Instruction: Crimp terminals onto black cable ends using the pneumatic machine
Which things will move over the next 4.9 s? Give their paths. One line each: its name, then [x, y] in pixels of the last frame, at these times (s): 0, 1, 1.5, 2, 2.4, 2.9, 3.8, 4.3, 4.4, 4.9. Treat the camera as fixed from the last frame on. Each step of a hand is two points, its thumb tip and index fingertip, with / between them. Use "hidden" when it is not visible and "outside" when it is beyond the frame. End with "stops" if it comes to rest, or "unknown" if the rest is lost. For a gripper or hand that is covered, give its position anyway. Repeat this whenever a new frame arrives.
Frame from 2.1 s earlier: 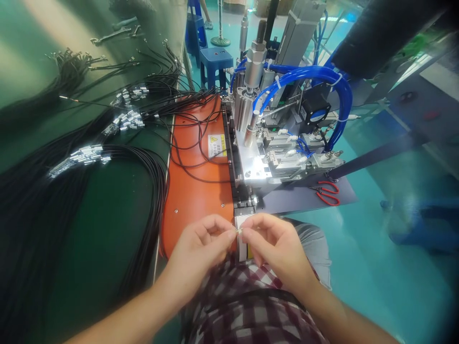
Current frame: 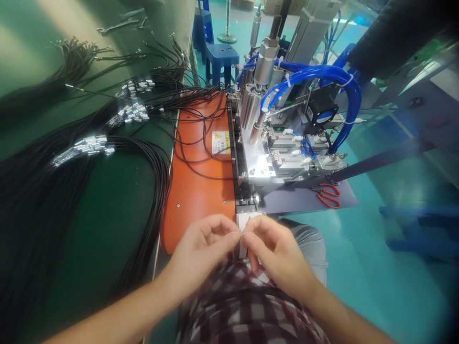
black cable with stripped end: [242, 234] [244, 236] [247, 242] [259, 196] stops
left hand: [245, 233]/[238, 244] [248, 236]/[240, 247] [254, 250]/[243, 257] [252, 200]/[256, 203] [243, 200]/[257, 197] [243, 202]/[256, 194] [243, 199]/[256, 194] [241, 202]/[257, 194] stops
right hand: [242, 230]/[247, 240] [250, 235]/[255, 246] [252, 247]/[261, 262] [269, 193]/[275, 203] [264, 192]/[268, 201] stops

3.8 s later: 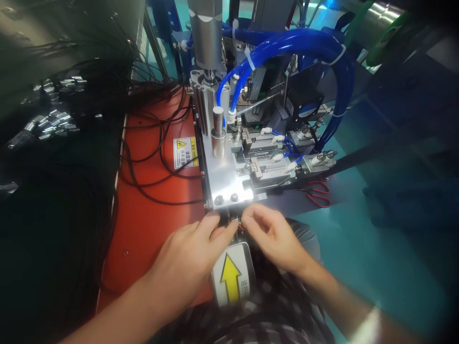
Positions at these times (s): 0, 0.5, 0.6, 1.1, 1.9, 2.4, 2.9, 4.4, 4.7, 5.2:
left hand: [216, 236]/[234, 222] [214, 239]/[234, 222] [214, 239]/[234, 222] [215, 240]/[234, 222] [216, 240]/[234, 222] [218, 239]/[234, 223] [217, 243]/[235, 222] [203, 241]/[228, 225] stops
right hand: [243, 218]/[248, 230] [241, 218]/[249, 230] [241, 218]/[250, 230] [245, 220]/[251, 232] [243, 220]/[247, 228] [243, 221]/[247, 229] [246, 222]/[245, 229] [242, 226]/[246, 232] [244, 228]/[244, 235] [245, 222]/[248, 231]

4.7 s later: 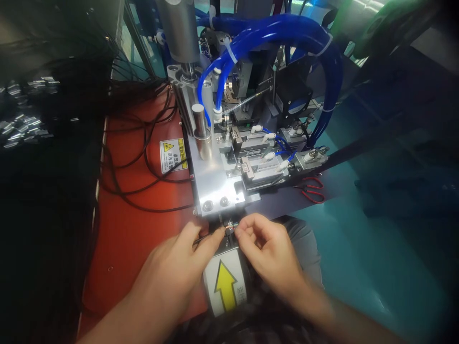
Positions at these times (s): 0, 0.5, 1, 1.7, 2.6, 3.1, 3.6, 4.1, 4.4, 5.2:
black cable with stripped end: [228, 228] [228, 228] [227, 229] [228, 228] [228, 227] [228, 228] [228, 228] [231, 224] [231, 225] [216, 232]
left hand: [197, 248]/[222, 229] [198, 249]/[224, 230] [200, 248]/[222, 229] [200, 248]/[222, 230] [200, 245]/[220, 231] [205, 244]/[222, 230] [200, 248]/[221, 230] [197, 251]/[226, 226] [200, 246]/[225, 227] [196, 247]/[212, 236]
right hand: [239, 233]/[239, 240] [240, 225]/[243, 235] [235, 220]/[236, 228] [236, 222]/[241, 232] [238, 220]/[241, 232] [238, 222]/[242, 233] [237, 219]/[243, 234] [236, 220]/[243, 234] [237, 218]/[243, 234] [228, 227]/[240, 232]

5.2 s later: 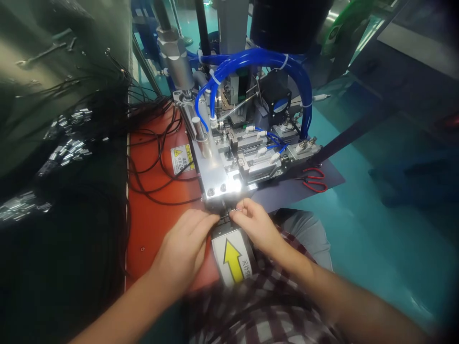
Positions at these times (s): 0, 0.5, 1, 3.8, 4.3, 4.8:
black cable with stripped end: [222, 218] [212, 222] [199, 229] [167, 225] stops
left hand: [205, 228]/[218, 220] [190, 238]/[209, 227] [187, 244]/[200, 235] [182, 270]/[188, 239] [184, 270]/[187, 238] [177, 233]/[179, 208]
right hand: [231, 213]/[242, 217] [231, 212]/[243, 217] [206, 271]/[209, 256] [264, 225]/[262, 240] [267, 236]/[266, 251] [267, 251]/[269, 264]

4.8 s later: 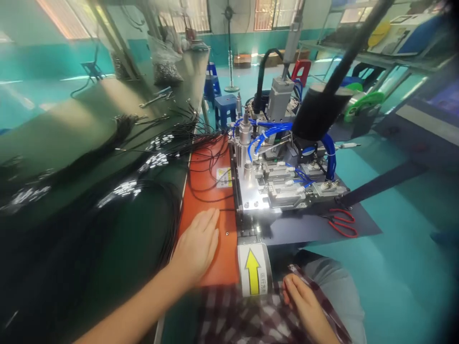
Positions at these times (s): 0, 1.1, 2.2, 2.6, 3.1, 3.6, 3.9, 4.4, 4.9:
black cable with stripped end: hidden [178, 245] [207, 281] [230, 282] [211, 289] [241, 278] [261, 272] [251, 251] [249, 253]
left hand: [215, 231]/[218, 213] [171, 232]/[182, 222] [208, 263]/[205, 268] [183, 267]/[195, 246] [188, 243]/[188, 226] [225, 288]/[224, 300] [262, 282]/[261, 292] [251, 257]/[252, 249] [248, 257]/[250, 253]
right hand: [284, 277]/[284, 295] [278, 300]/[285, 320] outside/[237, 316] [280, 331]/[267, 337] outside/[240, 341] [268, 294]/[263, 288] [265, 277]/[266, 299] [257, 258]/[256, 263] [253, 264]/[252, 267]

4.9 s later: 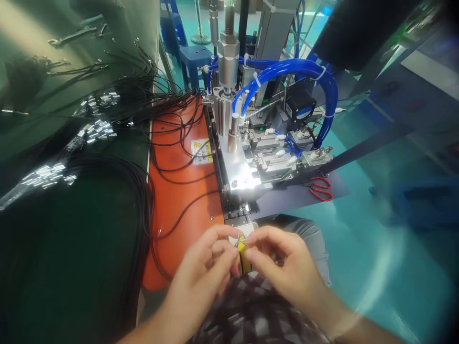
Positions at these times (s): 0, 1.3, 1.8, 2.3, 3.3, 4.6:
black cable with stripped end: [240, 239] [236, 238] [240, 246] [235, 248] [238, 227] [242, 223]
left hand: [239, 245]/[240, 238] [237, 242]/[236, 239] [236, 253]/[239, 251] [233, 250]/[240, 245] [243, 220]/[236, 232] [248, 223]/[239, 228]
right hand: [245, 250]/[244, 254] [248, 242]/[243, 247] [253, 243]/[255, 256] [241, 251]/[249, 267] [241, 233]/[243, 243] [253, 225]/[250, 234]

